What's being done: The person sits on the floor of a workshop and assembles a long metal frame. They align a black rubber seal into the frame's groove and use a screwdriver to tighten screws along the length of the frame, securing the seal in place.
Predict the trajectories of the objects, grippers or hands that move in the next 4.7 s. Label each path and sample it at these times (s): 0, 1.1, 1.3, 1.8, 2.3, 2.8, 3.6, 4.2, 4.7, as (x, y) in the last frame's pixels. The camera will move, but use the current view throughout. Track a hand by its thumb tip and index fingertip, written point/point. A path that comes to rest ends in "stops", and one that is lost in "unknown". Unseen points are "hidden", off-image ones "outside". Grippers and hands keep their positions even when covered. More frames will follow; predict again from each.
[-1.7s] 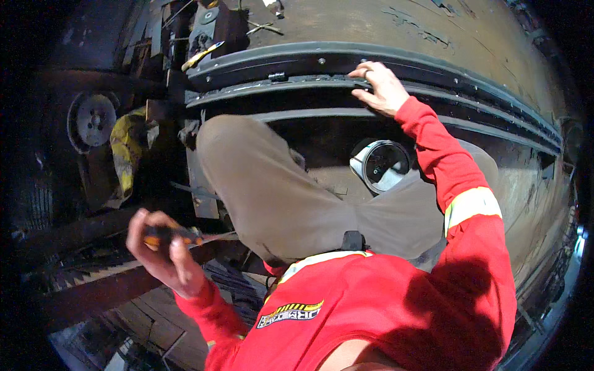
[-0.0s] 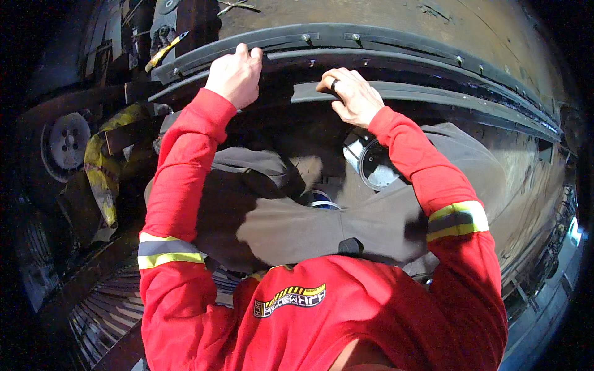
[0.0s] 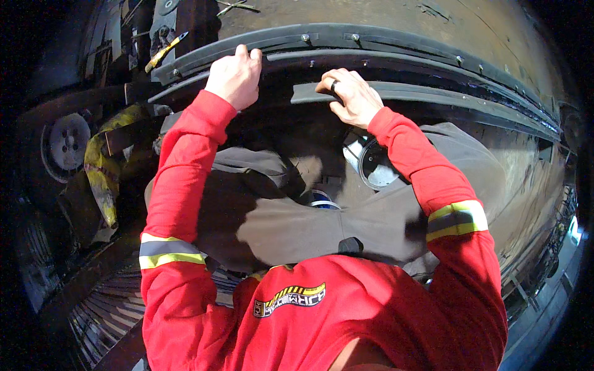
black and yellow screwdriver: (262, 59) (198, 41) (206, 39) (212, 43) (204, 46) (197, 54) (202, 53) (201, 56) (252, 45)
left hand: (248, 75)/(250, 61) (189, 12)/outside (196, 3)/outside (207, 1)/outside (193, 6)/(192, 2) (185, 14)/(185, 9) (192, 8)/(191, 3) (193, 13)/(192, 6) (241, 3)/outside

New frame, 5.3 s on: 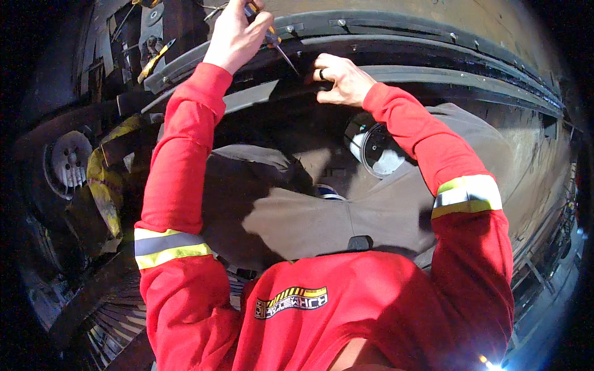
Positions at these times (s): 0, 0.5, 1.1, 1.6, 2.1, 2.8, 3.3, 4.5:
black and yellow screwdriver: (274, 40) (279, 40) (295, 36) (291, 33) (289, 39) (296, 30) (276, 37) (88, 117)
left hand: (267, 12)/(260, 7) (270, 9)/(261, 7) (301, 27)/(293, 1) (299, 28)/(288, 6) (296, 32)/(283, 6) (309, 34)/(301, 8) (294, 40)/(276, 12) (75, 102)/(58, 121)
right hand: (319, 95)/(313, 78) (323, 92)/(313, 79) (326, 91)/(315, 79) (319, 97)/(325, 80) (298, 69)/(302, 64) (288, 73)/(288, 66) (278, 70)/(286, 54) (321, 85)/(312, 80)

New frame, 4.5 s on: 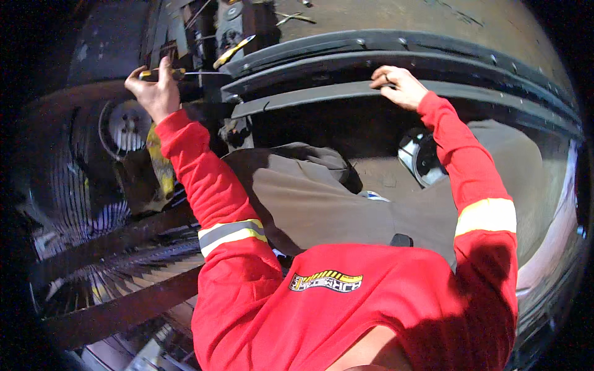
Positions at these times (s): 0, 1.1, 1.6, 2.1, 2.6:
black and yellow screwdriver: (175, 73) (187, 84) (189, 85) (211, 78) (221, 76)
left hand: (166, 57)/(144, 68) (180, 73)/(162, 78) (178, 74)/(160, 78) (214, 71)/(192, 64) (225, 73)/(206, 62)
right hand: (382, 89)/(375, 86) (270, 114)/(258, 105) (273, 113)/(260, 104) (273, 110)/(263, 101) (273, 109)/(266, 98)

